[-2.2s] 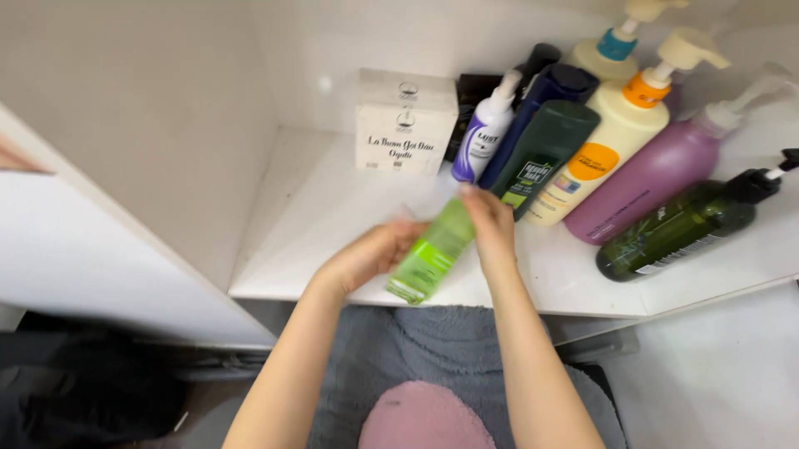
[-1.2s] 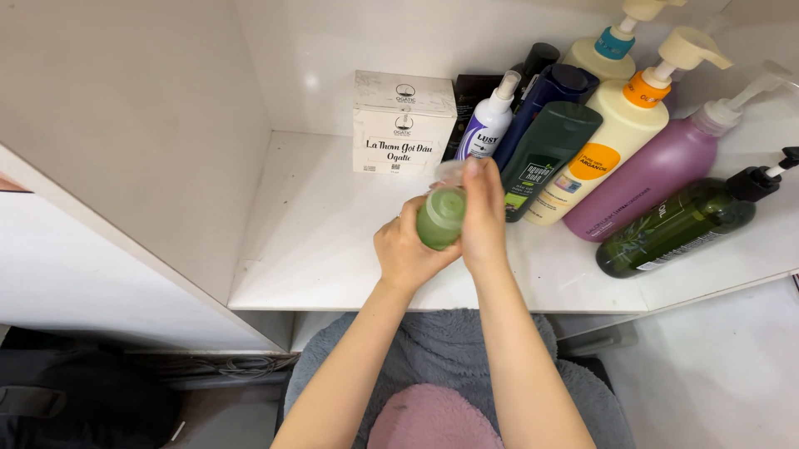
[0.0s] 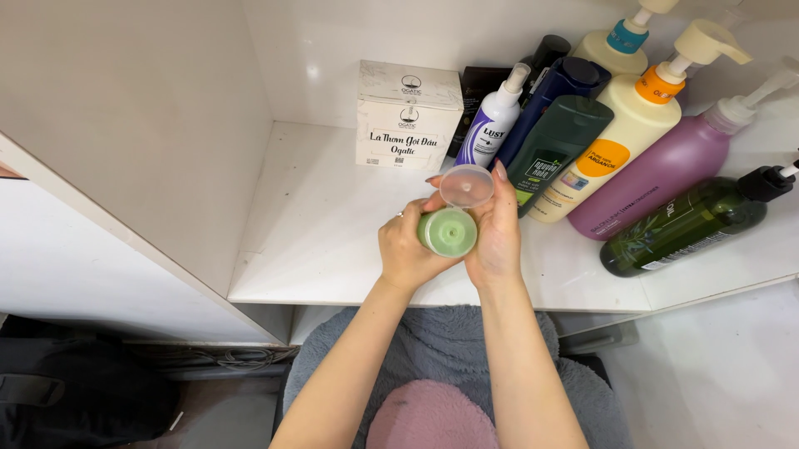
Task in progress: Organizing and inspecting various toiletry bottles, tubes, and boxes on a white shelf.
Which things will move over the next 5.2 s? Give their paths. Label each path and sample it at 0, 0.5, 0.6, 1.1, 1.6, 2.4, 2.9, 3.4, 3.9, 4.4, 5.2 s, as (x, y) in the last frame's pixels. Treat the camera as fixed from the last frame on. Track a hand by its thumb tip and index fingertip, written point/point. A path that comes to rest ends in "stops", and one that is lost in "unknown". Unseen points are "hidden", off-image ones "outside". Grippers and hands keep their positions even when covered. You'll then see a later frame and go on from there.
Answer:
green Simple facial wash tube: (448, 232) (446, 213) (444, 212) (444, 215) (420, 175) hidden hidden hidden hidden hidden hidden
white and purple Lusy spray bottle: (489, 128) (489, 128) (489, 128) (489, 128) (489, 128) (489, 128) (489, 128) (489, 128) (489, 128) (474, 142) (425, 200)
white spray nozzle with clear cover: (514, 79) (514, 79) (514, 79) (514, 79) (514, 79) (514, 79) (514, 79) (514, 79) (514, 79) (514, 79) (422, 132)
left hand: (471, 236)/(434, 209) (470, 234)/(436, 200) (470, 234)/(435, 201) (469, 237)/(438, 201) (313, 173)/(331, 164) unknown
right hand: (506, 168)/(442, 173) (463, 155)/(442, 174) (452, 158)/(449, 156) (449, 161)/(442, 144) (472, 216)/(484, 151) unknown

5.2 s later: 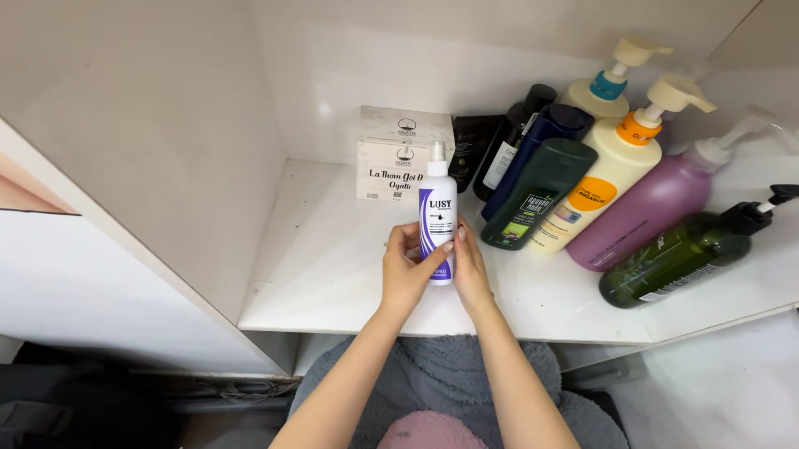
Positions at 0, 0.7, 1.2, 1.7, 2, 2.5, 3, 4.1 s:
white and purple Lusy spray bottle: (438, 224) (434, 226) (449, 244) (425, 262) (418, 252) (415, 243) (417, 227) (404, 233)
white spray nozzle with clear cover: (438, 158) (443, 159) (513, 217) (486, 230) (473, 229) (464, 224) (471, 207) (570, 218)
left hand: (455, 245)/(425, 224) (449, 243)/(420, 220) (434, 260)/(419, 232) (429, 290)/(416, 240) (413, 269)/(403, 234) (402, 261)/(393, 228) (406, 243)/(397, 207) (415, 235)/(384, 208)
right hand: (460, 228)/(452, 209) (453, 236)/(454, 215) (455, 212)/(471, 235) (462, 239)/(477, 234) (473, 240)/(470, 208) (454, 200)/(459, 209) (454, 185)/(460, 181) (535, 211)/(565, 169)

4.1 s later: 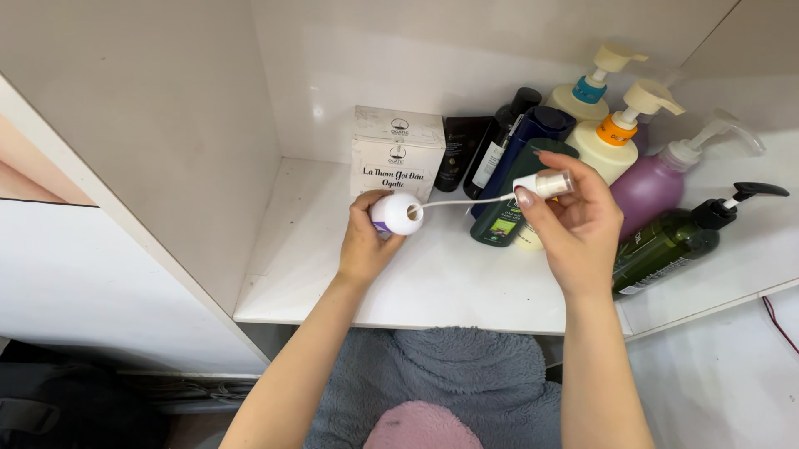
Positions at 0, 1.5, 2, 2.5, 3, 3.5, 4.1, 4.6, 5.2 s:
white and purple Lusy spray bottle: (396, 215) (406, 236) (414, 227) (424, 223) (428, 228) (428, 226) (430, 229) (445, 265) (444, 251)
white spray nozzle with clear cover: (543, 186) (462, 259) (468, 239) (475, 219) (482, 223) (483, 217) (483, 217) (498, 215) (485, 194)
left hand: (405, 225)/(376, 198) (405, 224)/(386, 213) (410, 231)/(394, 206) (416, 237)/(415, 200) (419, 242)/(421, 204) (419, 243)/(418, 202) (426, 248)/(421, 205) (440, 275)/(450, 258) (447, 281)/(446, 252)
right hand: (516, 194)/(542, 156) (457, 262)/(453, 242) (466, 248)/(463, 229) (480, 219)/(475, 205) (471, 234)/(477, 211) (479, 235)/(480, 210) (474, 222)/(470, 192) (504, 205)/(447, 179) (475, 180)/(471, 213)

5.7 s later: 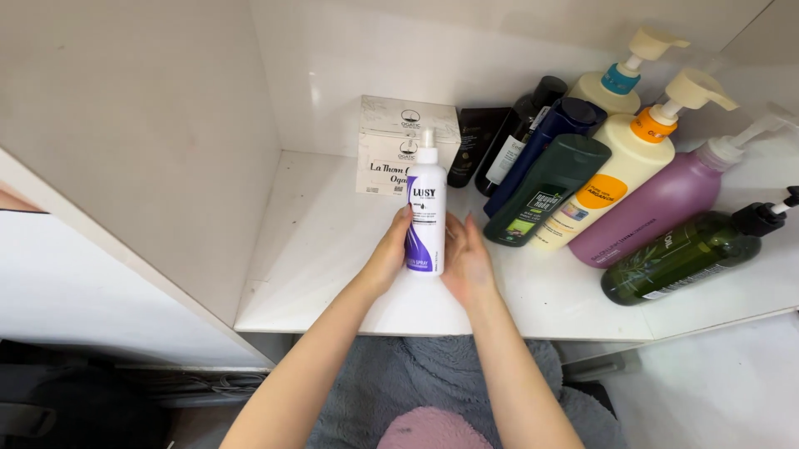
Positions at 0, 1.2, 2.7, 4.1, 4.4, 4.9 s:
dark brown Cocoon tube: (476, 143) (476, 143) (476, 143) (476, 143) (473, 118) (467, 134)

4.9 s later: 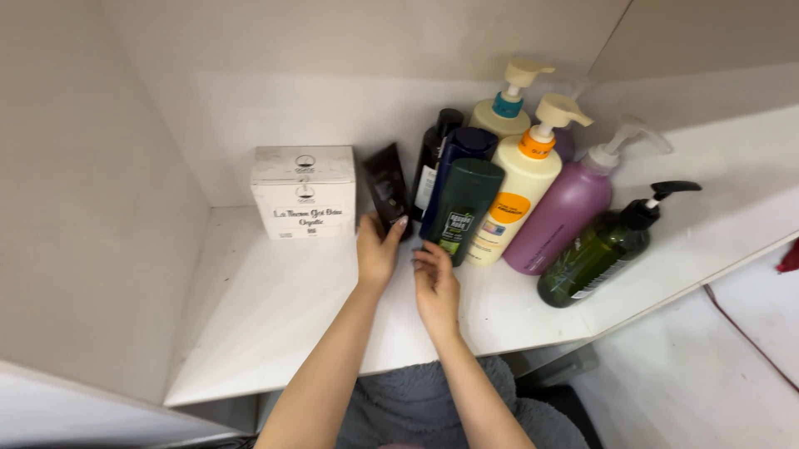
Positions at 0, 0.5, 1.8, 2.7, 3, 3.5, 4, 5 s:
dark brown Cocoon tube: (388, 188) (389, 243) (351, 283) (309, 270) (308, 266) (308, 261) (324, 259) (311, 260)
black tube cap: (401, 232) (388, 293) (415, 291) (370, 269) (367, 268) (383, 286) (392, 270) (375, 261)
left hand: (402, 219)/(383, 214) (380, 271)/(379, 254) (381, 285)/(372, 259) (325, 255)/(316, 262) (331, 256)/(315, 259) (290, 259)/(321, 260) (291, 260)/(342, 244) (337, 260)/(331, 262)
right hand: (420, 272)/(425, 245) (379, 308)/(397, 253) (418, 278)/(401, 279) (363, 268)/(361, 249) (358, 269)/(358, 246) (410, 241)/(368, 247) (419, 236)/(387, 239) (354, 286)/(370, 244)

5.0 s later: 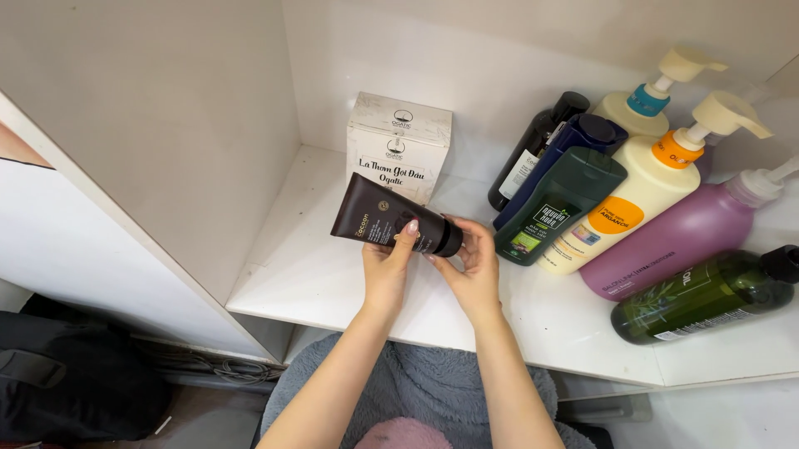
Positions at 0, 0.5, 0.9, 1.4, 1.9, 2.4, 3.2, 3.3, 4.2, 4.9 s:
dark brown Cocoon tube: (391, 218) (394, 219) (376, 219) (382, 219) (410, 240) (423, 234) outside hidden hidden hidden
black tube cap: (449, 238) (456, 241) (434, 231) (439, 237) (463, 252) (468, 250) (575, 374) hidden outside outside
left hand: (416, 226)/(407, 226) (419, 223)/(409, 227) (394, 214)/(388, 221) (396, 212)/(396, 223) (457, 251)/(437, 221) (465, 242)/(449, 225) unknown
right hand: (423, 257)/(452, 219) (450, 246)/(452, 210) (431, 254)/(447, 212) (443, 248)/(452, 222) (482, 232)/(451, 234) (480, 226)/(462, 236) (587, 356)/(627, 255) outside unknown

